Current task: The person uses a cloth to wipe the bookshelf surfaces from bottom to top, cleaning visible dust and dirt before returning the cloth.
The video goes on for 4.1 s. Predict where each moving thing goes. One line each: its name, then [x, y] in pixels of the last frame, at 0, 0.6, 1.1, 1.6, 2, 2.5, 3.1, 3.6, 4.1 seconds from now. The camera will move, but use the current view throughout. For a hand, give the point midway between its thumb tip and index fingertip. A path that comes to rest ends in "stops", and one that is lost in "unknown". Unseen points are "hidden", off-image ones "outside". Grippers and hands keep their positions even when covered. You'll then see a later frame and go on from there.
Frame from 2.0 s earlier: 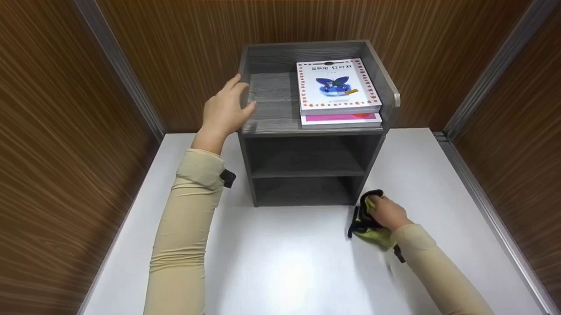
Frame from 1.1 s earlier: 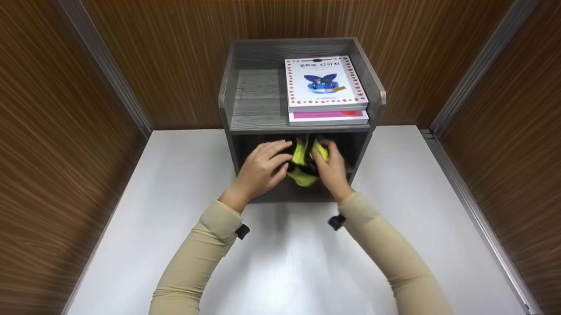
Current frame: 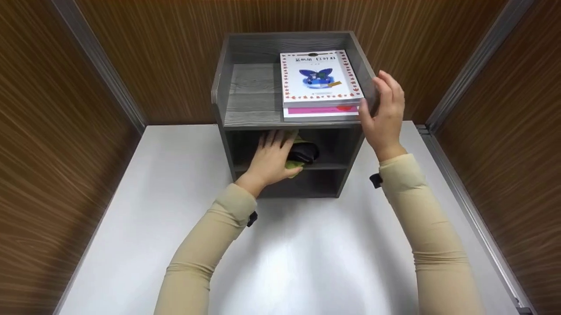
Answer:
yellow-green and black cloth: [298, 152] [292, 153] [257, 142] [210, 117] [220, 141] [230, 171] [237, 203] [241, 190] [231, 176]
left hand: [305, 149] [300, 158] [256, 137] [223, 123] [226, 144] [232, 173] [246, 206] [241, 188] [235, 171]

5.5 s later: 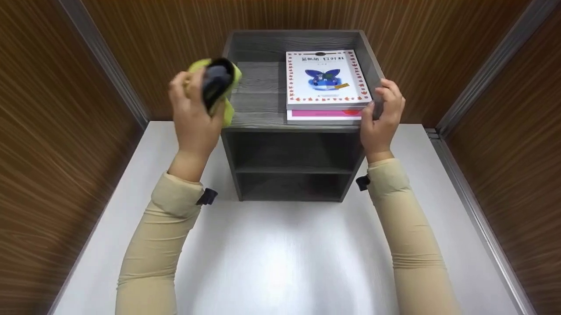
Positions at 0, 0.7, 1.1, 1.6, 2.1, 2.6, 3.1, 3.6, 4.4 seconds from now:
yellow-green and black cloth: [216, 86] [219, 98] [215, 111] [225, 151] [233, 177] [231, 202] [231, 207] [234, 202] [199, 100]
left hand: [215, 81] [224, 99] [223, 112] [233, 152] [238, 180] [244, 202] [242, 210] [236, 193] [215, 113]

